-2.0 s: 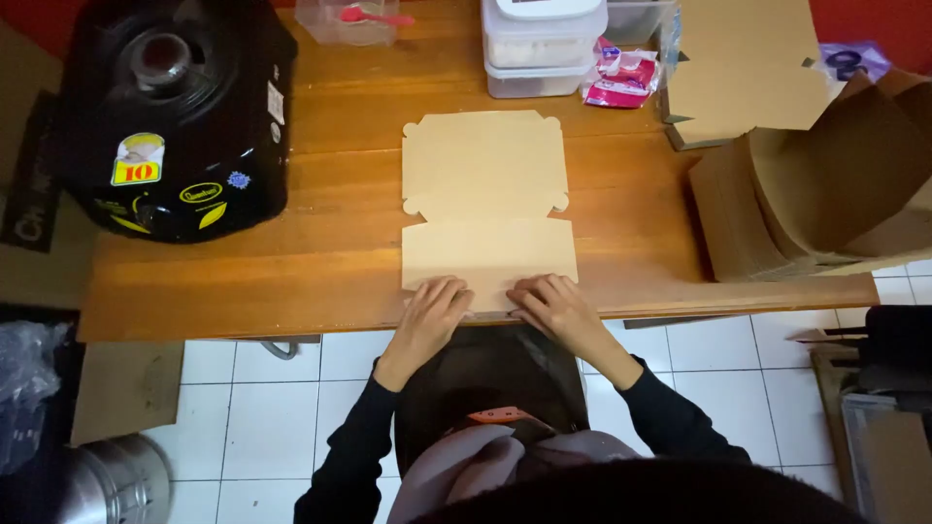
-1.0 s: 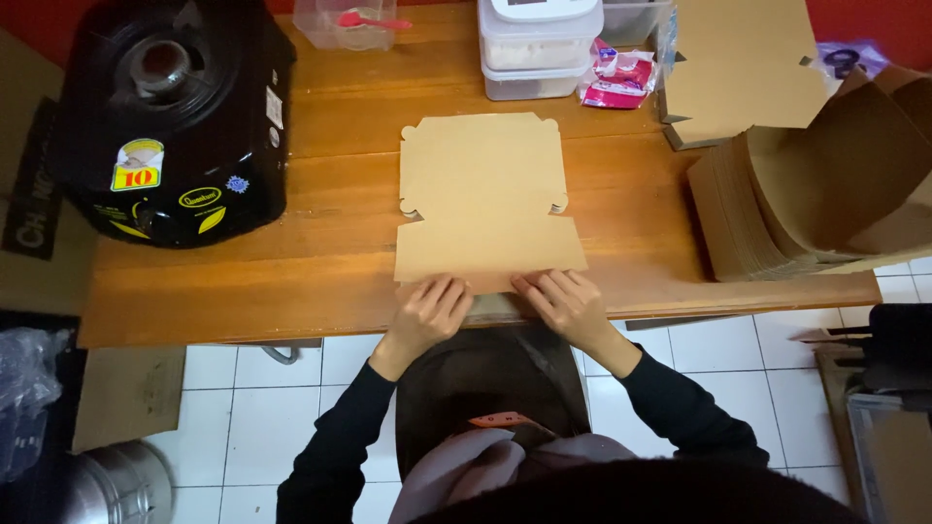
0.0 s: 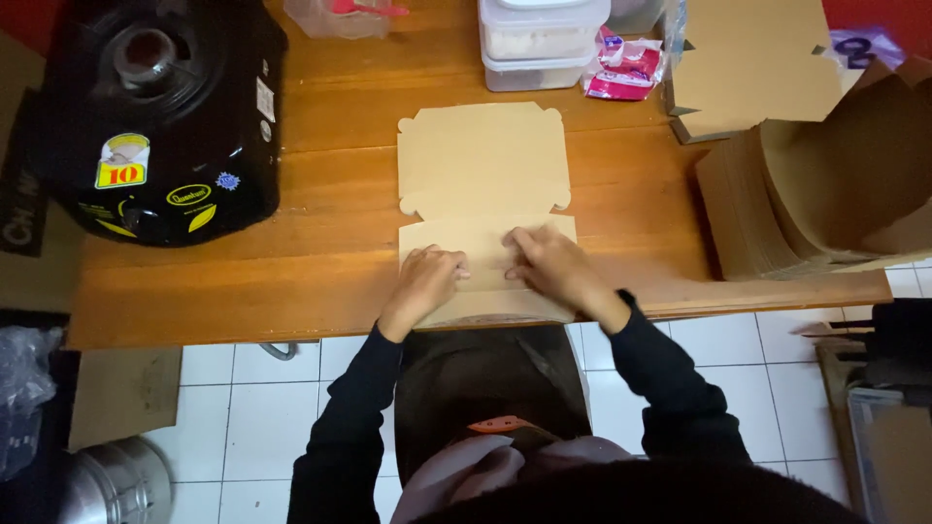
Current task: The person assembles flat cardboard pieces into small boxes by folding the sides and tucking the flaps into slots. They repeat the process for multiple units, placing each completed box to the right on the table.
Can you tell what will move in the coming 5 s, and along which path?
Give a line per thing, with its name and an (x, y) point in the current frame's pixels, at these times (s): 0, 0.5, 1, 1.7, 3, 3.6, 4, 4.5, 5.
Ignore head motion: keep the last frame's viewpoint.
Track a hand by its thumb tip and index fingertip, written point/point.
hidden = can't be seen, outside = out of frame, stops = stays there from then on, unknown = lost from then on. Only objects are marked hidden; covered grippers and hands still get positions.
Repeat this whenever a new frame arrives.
brown die-cut cardboard box blank: (485, 208) (487, 194) (487, 199) (488, 198) (508, 185) (489, 193) (491, 188) (486, 186) (482, 193)
left hand: (457, 281)/(463, 280) (468, 269)/(467, 270) (403, 261)/(426, 242) (426, 200)/(419, 218) (408, 266)/(429, 234) (449, 282)/(459, 267) (466, 284)/(471, 267) (466, 266)/(457, 251) (434, 265)/(438, 257)
right hand: (510, 276)/(511, 251) (550, 249)/(544, 224) (570, 255)/(567, 222) (537, 203)/(568, 190) (595, 193)/(601, 200) (545, 245)/(551, 210) (514, 287)/(520, 269) (513, 259)/(518, 245) (550, 298)/(544, 235)

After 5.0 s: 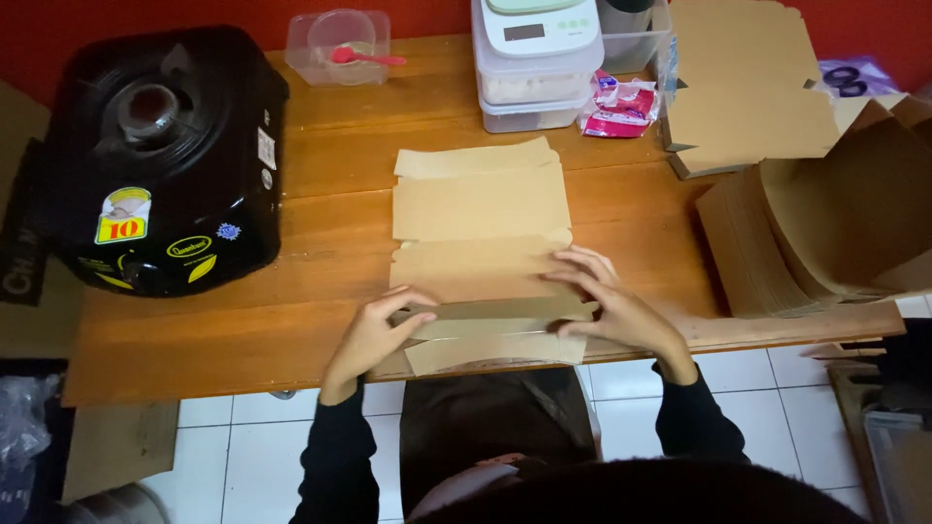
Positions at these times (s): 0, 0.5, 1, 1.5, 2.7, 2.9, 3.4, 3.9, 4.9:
brown die-cut cardboard box blank: (482, 242) (488, 256) (487, 262) (475, 236) (447, 239) (449, 238) (457, 237) (480, 238) (491, 235)
left hand: (435, 316)/(439, 308) (414, 382)/(425, 302) (433, 266)/(425, 265) (402, 265)/(401, 261) (508, 284)/(495, 266) (505, 283)/(496, 247) (466, 338)/(448, 273) (484, 309)/(476, 290) (450, 319)/(460, 314)
right hand: (555, 347)/(545, 281) (570, 276)/(579, 272) (539, 243)/(562, 235) (537, 251)/(577, 204) (547, 294)/(562, 290) (544, 286)/(564, 265) (560, 286)/(574, 285) (588, 283)/(598, 281) (570, 290)/(578, 286)

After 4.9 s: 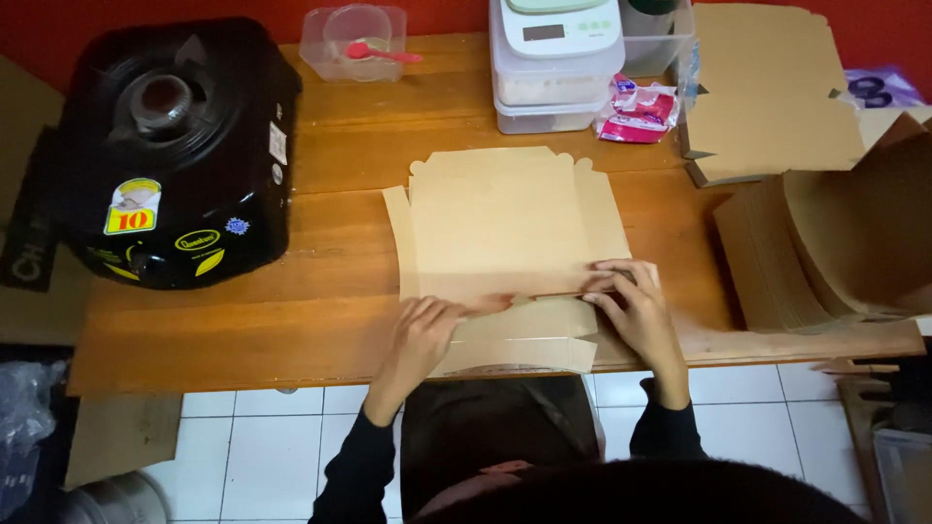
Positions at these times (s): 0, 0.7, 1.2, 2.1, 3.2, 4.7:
brown die-cut cardboard box blank: (505, 236) (510, 237) (510, 235) (423, 252) (450, 239) (468, 238)
left hand: (460, 320)/(470, 315) (427, 350)/(422, 317) (424, 294)/(411, 287) (416, 332)/(416, 323) (498, 278)/(504, 257) (468, 254)/(467, 249)
right hand: (585, 295)/(593, 292) (493, 312)/(488, 293) (489, 316)/(492, 312) (587, 276)/(610, 242) (550, 280)/(567, 256) (501, 309)/(507, 287)

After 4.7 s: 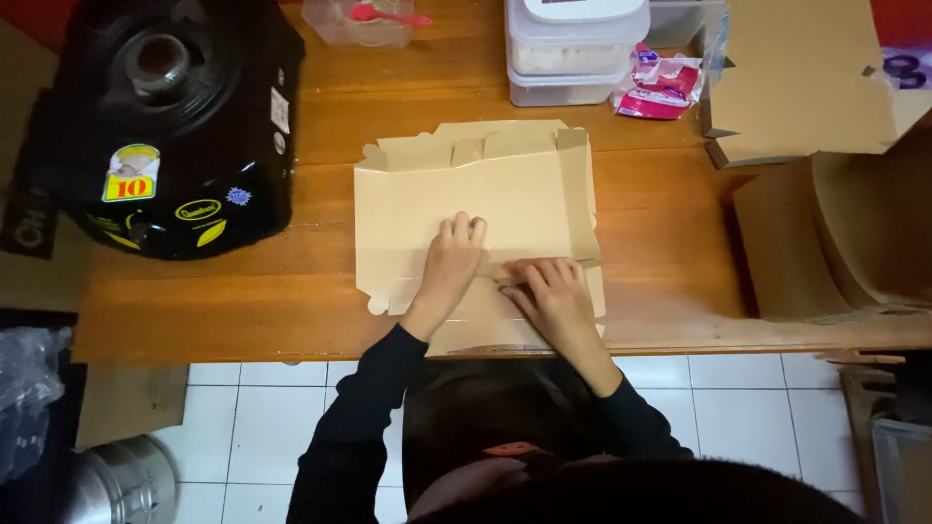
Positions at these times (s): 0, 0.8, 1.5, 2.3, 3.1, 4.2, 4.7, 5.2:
brown die-cut cardboard box blank: (475, 218) (509, 213) (515, 209) stops
left hand: (474, 235)/(473, 230) (450, 309)/(457, 276) (454, 276)/(451, 229) (450, 313)/(448, 288) (434, 320)/(424, 305) (434, 309)/(418, 294) (423, 288)/(412, 277) (426, 287)/(408, 273)
right hand: (507, 292)/(513, 271) (551, 270)/(547, 273) (469, 310)/(466, 285) (461, 318)/(465, 279) (461, 293)/(452, 256) (458, 291)/(460, 278) stops

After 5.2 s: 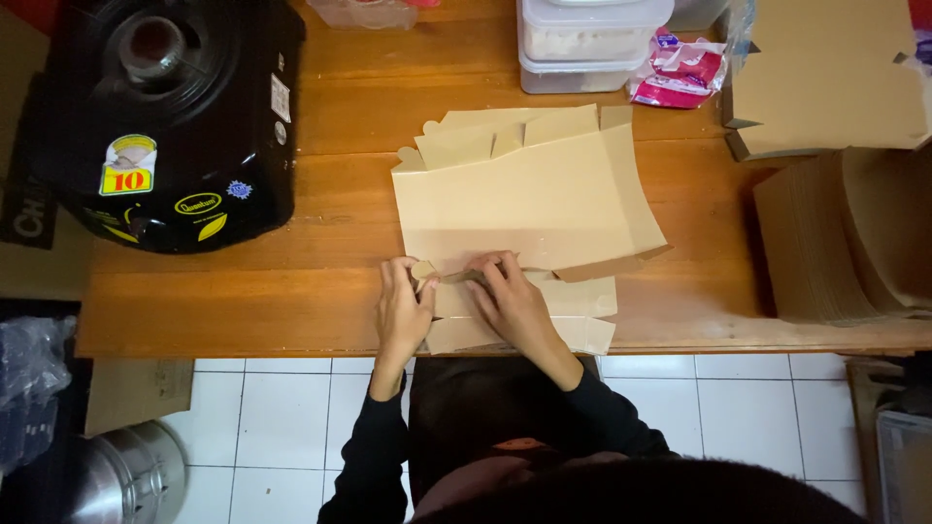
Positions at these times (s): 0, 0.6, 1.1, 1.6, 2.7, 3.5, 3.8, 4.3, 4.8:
left hand: (434, 283)/(416, 268) (420, 282)/(412, 283) (418, 280)/(410, 280) (414, 292)/(420, 292) (430, 283)/(409, 278) (418, 287)/(421, 276) (399, 288)/(423, 255) (449, 270)/(453, 271) (476, 318)/(480, 309)
right hand: (464, 284)/(475, 276) (444, 277)/(466, 234) (445, 276)/(464, 233) (457, 274)/(462, 238) (457, 273)/(461, 236) (475, 294)/(480, 260) (489, 295)/(492, 264) (497, 300)/(507, 281) (510, 293)/(536, 257)

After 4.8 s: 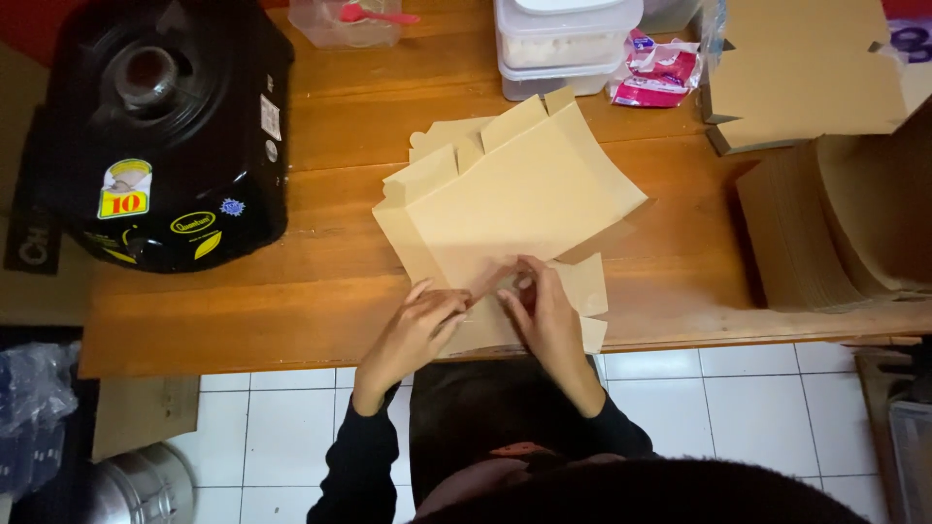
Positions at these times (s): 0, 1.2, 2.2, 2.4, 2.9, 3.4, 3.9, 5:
brown die-cut cardboard box blank: (505, 199) (373, 176) (355, 200) (336, 220) (429, 222) (425, 231) (400, 252) (433, 223)
left hand: (466, 320)/(469, 311) (428, 281)/(439, 285) (436, 262)/(445, 251) (446, 285)/(459, 286) (462, 300)/(450, 272) (458, 286)/(441, 245) (452, 295)/(440, 259) (483, 290)/(479, 267)
right hand: (498, 294)/(522, 257) (449, 350)/(463, 293) (480, 336)/(471, 303) (482, 320)/(496, 307) (495, 290)/(519, 299) (483, 290)/(502, 296) (486, 285)/(494, 282) (507, 272)/(526, 282)

